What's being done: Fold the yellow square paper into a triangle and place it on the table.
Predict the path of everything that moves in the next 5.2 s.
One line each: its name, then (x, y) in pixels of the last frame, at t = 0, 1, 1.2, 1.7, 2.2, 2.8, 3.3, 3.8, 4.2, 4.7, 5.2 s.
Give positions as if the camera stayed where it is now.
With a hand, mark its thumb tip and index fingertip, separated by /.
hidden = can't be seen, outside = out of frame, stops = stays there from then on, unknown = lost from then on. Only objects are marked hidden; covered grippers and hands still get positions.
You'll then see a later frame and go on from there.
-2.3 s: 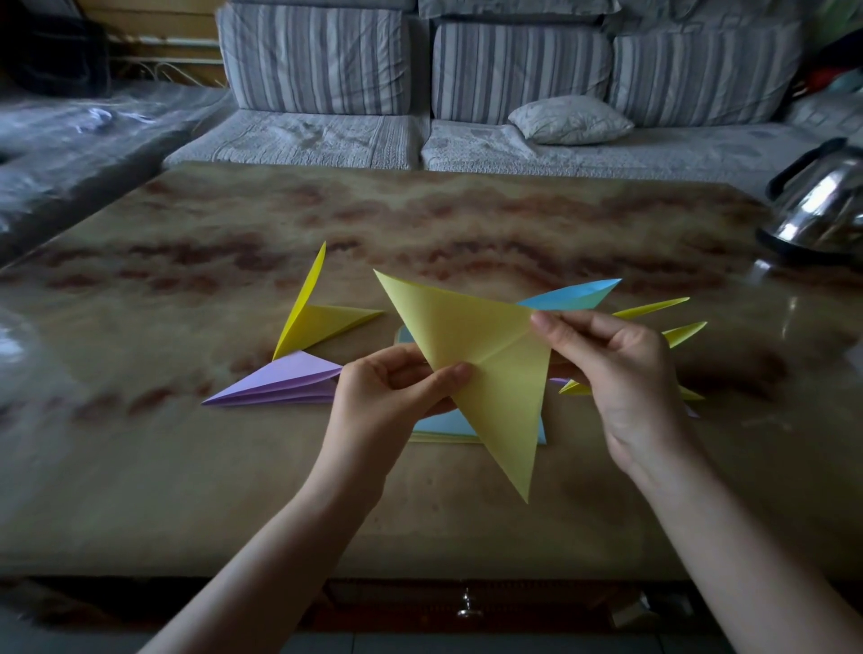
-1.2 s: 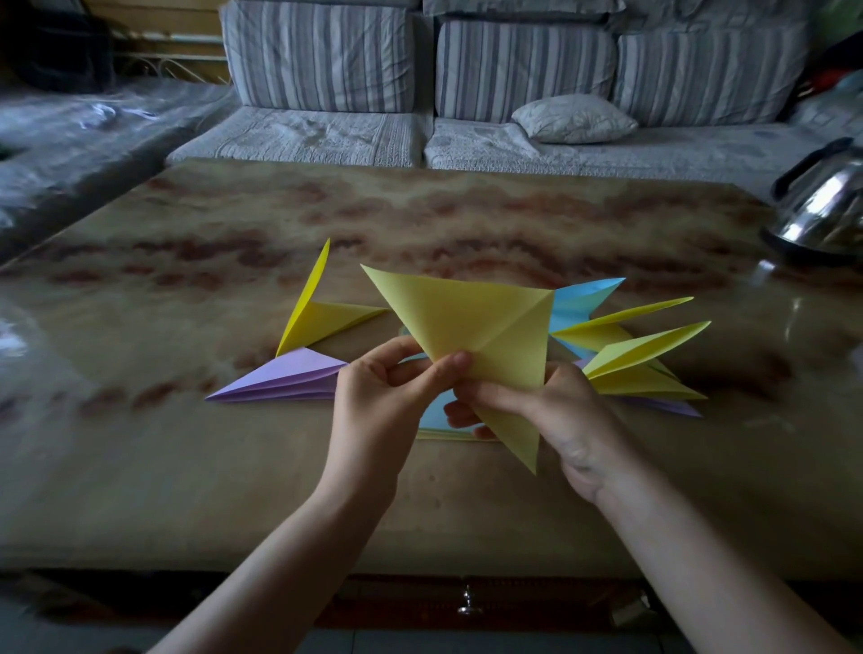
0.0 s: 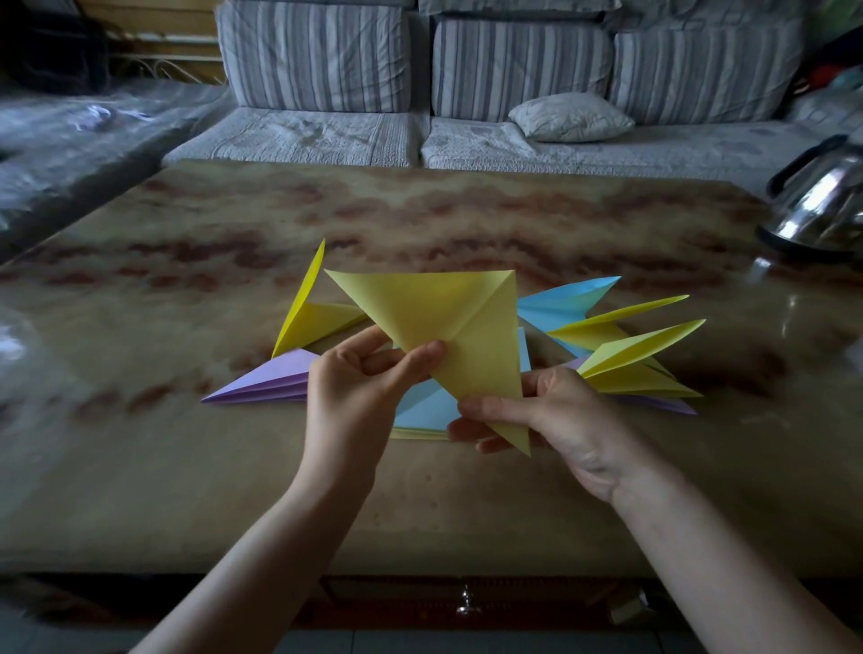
pale yellow origami paper: (456, 332) (419, 305) (422, 306) (445, 320) (484, 352) (480, 363) (491, 363) (479, 342) (480, 370) (505, 329) (486, 373)
left hand: (442, 348)/(434, 336) (408, 327)/(404, 316) (411, 326)/(409, 316) (426, 336)/(422, 333) (437, 340)/(448, 355) (390, 314)/(404, 315) (319, 283)/(340, 280) (444, 354)/(444, 344) (444, 367)/(450, 356) (447, 341)/(471, 346) (449, 346)/(453, 340)
right hand: (457, 410)/(452, 403) (481, 415)/(474, 420) (482, 420)/(478, 423) (504, 357)/(485, 369) (459, 399)/(456, 388) (458, 407)/(459, 398) (472, 408)/(475, 400) (475, 369)/(472, 371) (515, 400)/(474, 375) (494, 362)/(503, 352) (497, 342)/(548, 279)

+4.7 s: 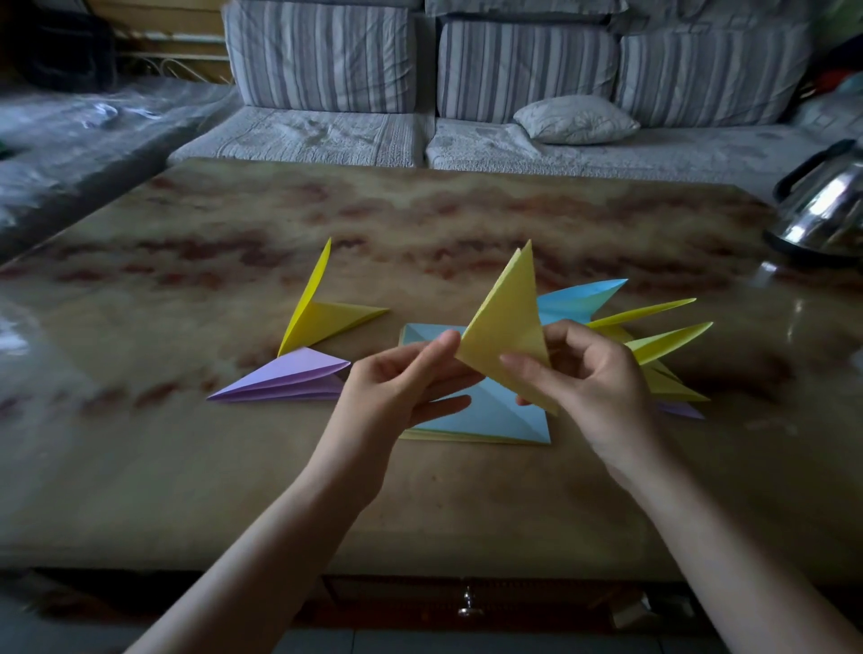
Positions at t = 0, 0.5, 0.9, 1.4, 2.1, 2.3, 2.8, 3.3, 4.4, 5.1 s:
pale yellow origami paper: (512, 330) (493, 374) (486, 410) (472, 402) (478, 411) (488, 422) (500, 427) (502, 432) (522, 413) (508, 421)
left hand: (455, 341)/(478, 347) (457, 347)/(461, 341) (476, 366)/(480, 365) (467, 349)/(469, 347) (474, 352)/(477, 360) (484, 363)/(488, 371) (490, 371)/(492, 381) (495, 381)/(496, 389) (465, 412)/(472, 433) (476, 371)/(476, 369)
right hand: (502, 363)/(511, 353) (505, 343)/(556, 280) (503, 375)/(507, 368) (498, 376)/(502, 366) (493, 371)/(501, 372) (490, 376)/(494, 377) (487, 367)/(491, 367) (489, 366)/(491, 370) (512, 359)/(519, 360) (502, 365)/(507, 367)

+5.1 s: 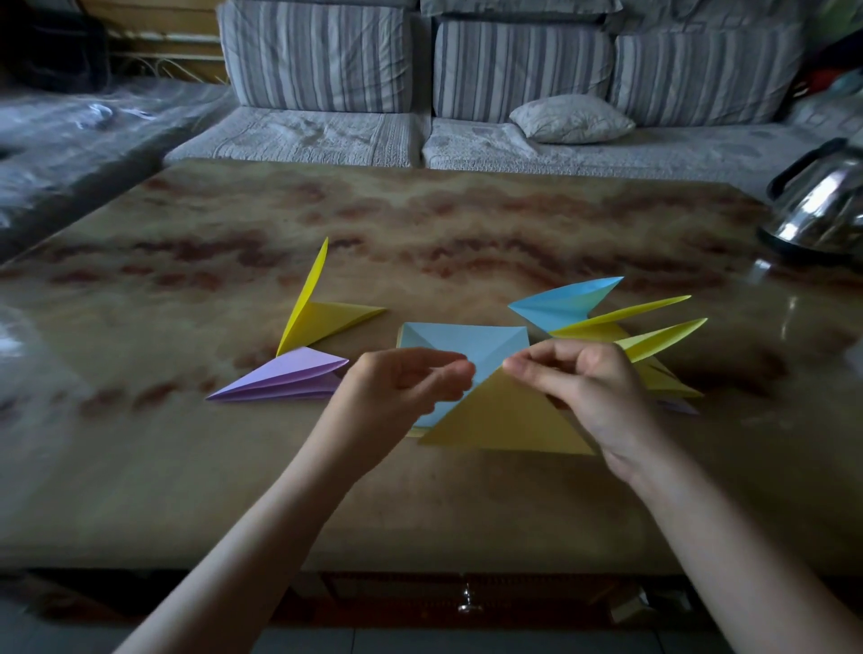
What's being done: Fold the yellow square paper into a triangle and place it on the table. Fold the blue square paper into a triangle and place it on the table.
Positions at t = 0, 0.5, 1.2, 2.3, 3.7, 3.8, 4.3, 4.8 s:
pale yellow origami paper: (507, 418) (511, 416) (497, 411) (290, 365) stops
blue origami paper: (475, 355) (475, 355) (475, 355) (452, 377) (480, 322) (477, 325) (485, 345) (482, 361)
left hand: (475, 368)/(475, 366) (481, 392)/(478, 396) (420, 364)/(429, 370) (273, 339)/(271, 341) (440, 327)/(452, 319) (437, 330)/(449, 322) (467, 349)/(465, 328) (479, 371)/(474, 348)
right hand: (500, 363)/(505, 365) (496, 358)/(501, 359) (497, 359)/(503, 358) (451, 443)/(449, 379) (496, 356)/(500, 327) (492, 353)/(499, 332) (518, 335)/(523, 331) (525, 327)/(525, 324)

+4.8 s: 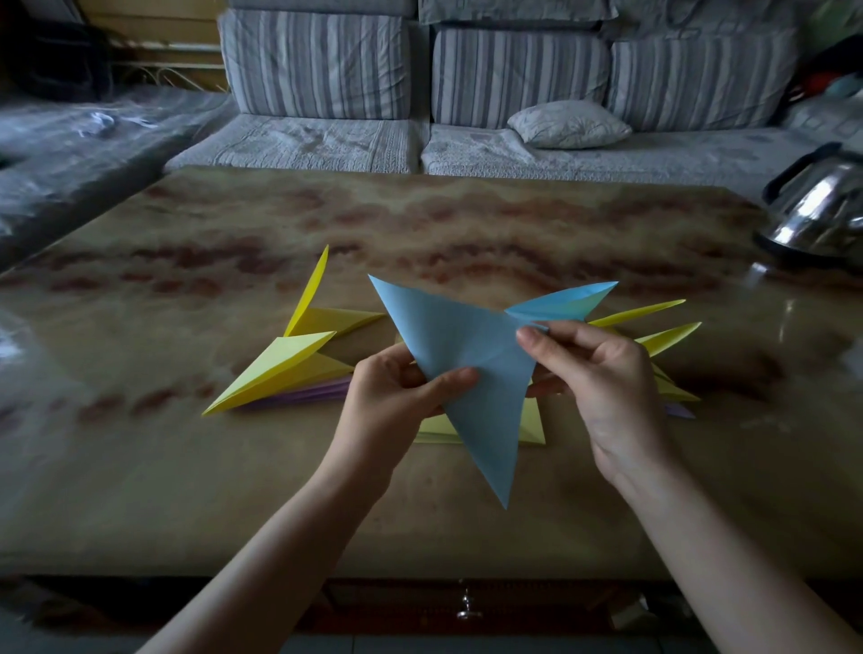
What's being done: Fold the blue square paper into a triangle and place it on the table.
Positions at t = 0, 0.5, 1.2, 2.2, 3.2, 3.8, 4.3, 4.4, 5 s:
blue origami paper: (475, 367) (476, 366) (489, 363) (464, 334) (443, 312) (459, 321) (482, 344) (481, 344) (480, 356)
left hand: (474, 376)/(469, 353) (476, 378)/(472, 354) (470, 377)/(474, 375) (454, 359)/(459, 354) (427, 336)/(432, 331) (445, 344)/(452, 340) (443, 347)/(460, 346) (446, 347)/(463, 344) (387, 308)/(407, 306)
right hand: (519, 332)/(520, 329) (521, 333)/(521, 329) (530, 328)/(533, 325) (460, 409)/(454, 400) (479, 421)/(479, 428) (489, 379)/(486, 373) (462, 393)/(464, 371) (460, 391)/(463, 371) (458, 400)/(464, 386)

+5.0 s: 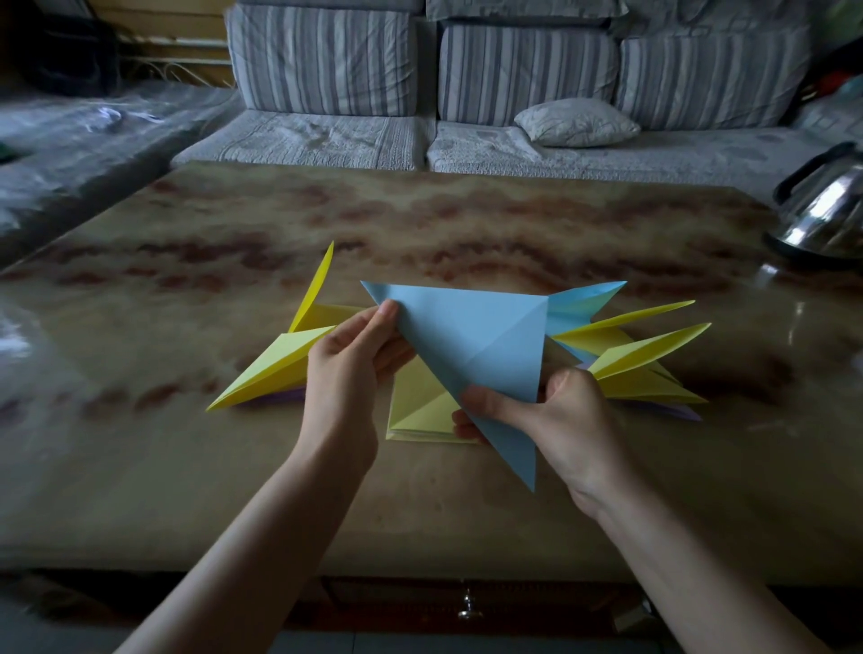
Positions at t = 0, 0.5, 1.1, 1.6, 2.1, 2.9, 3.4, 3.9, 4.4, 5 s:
blue origami paper: (485, 355) (498, 352) (482, 349) (488, 349) (490, 344) (525, 399) (519, 398) (499, 418) (482, 389) (484, 402)
left hand: (392, 305)/(412, 303) (339, 283)/(363, 274) (453, 364)/(458, 348) (463, 359)/(479, 360) (467, 352)/(478, 337) (502, 392)/(511, 372) (494, 366)/(499, 358) (495, 368)/(498, 375) (483, 356)/(484, 360) (486, 363)/(489, 371)
right hand: (463, 399)/(469, 385) (476, 395)/(480, 380) (546, 341)/(534, 304) (500, 388)/(500, 371) (491, 372)/(500, 393) (523, 326)/(529, 323) (525, 322)/(526, 322) (506, 351)/(503, 320) (515, 335)/(518, 343) (496, 357)/(497, 345)

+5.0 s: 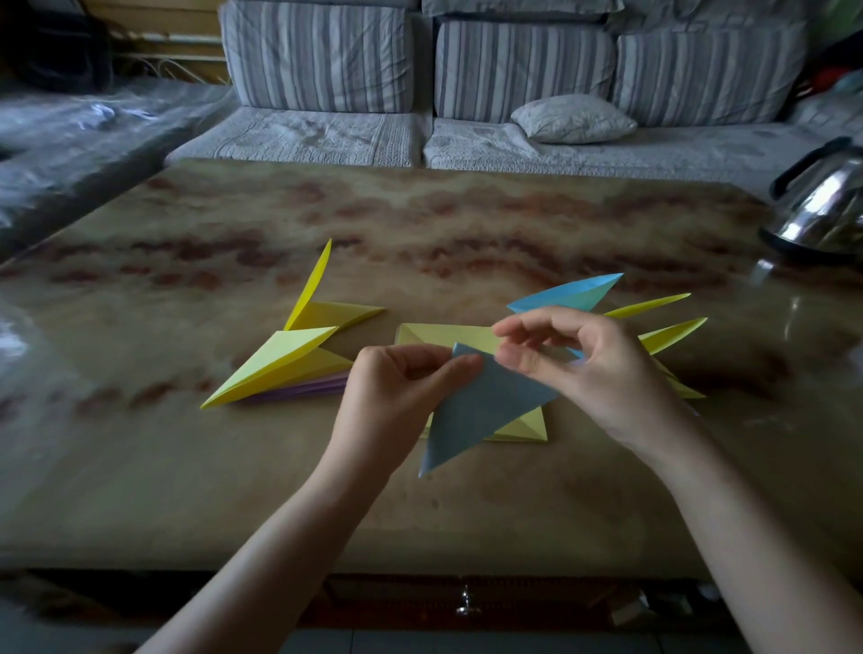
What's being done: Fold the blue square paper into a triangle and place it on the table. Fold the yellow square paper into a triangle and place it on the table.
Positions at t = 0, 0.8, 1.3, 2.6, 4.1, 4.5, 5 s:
blue origami paper: (480, 398) (506, 404) (511, 394) (491, 400) (330, 331) (312, 336) (312, 336)
yellow creased square paper: (450, 337) (450, 337) (450, 337) (450, 337) (454, 374) (466, 343) (469, 329)
left hand: (482, 358)/(485, 366) (493, 375)/(492, 398) (481, 387)/(503, 394) (447, 355)/(456, 351) (301, 316)/(296, 306) (359, 286)/(376, 282) (445, 331)/(460, 339)
right hand: (493, 352)/(493, 340) (497, 334)/(502, 350) (505, 325)/(510, 341) (492, 334)/(497, 343) (454, 430)/(456, 371) (521, 327)/(518, 315) (512, 335)/(514, 325)

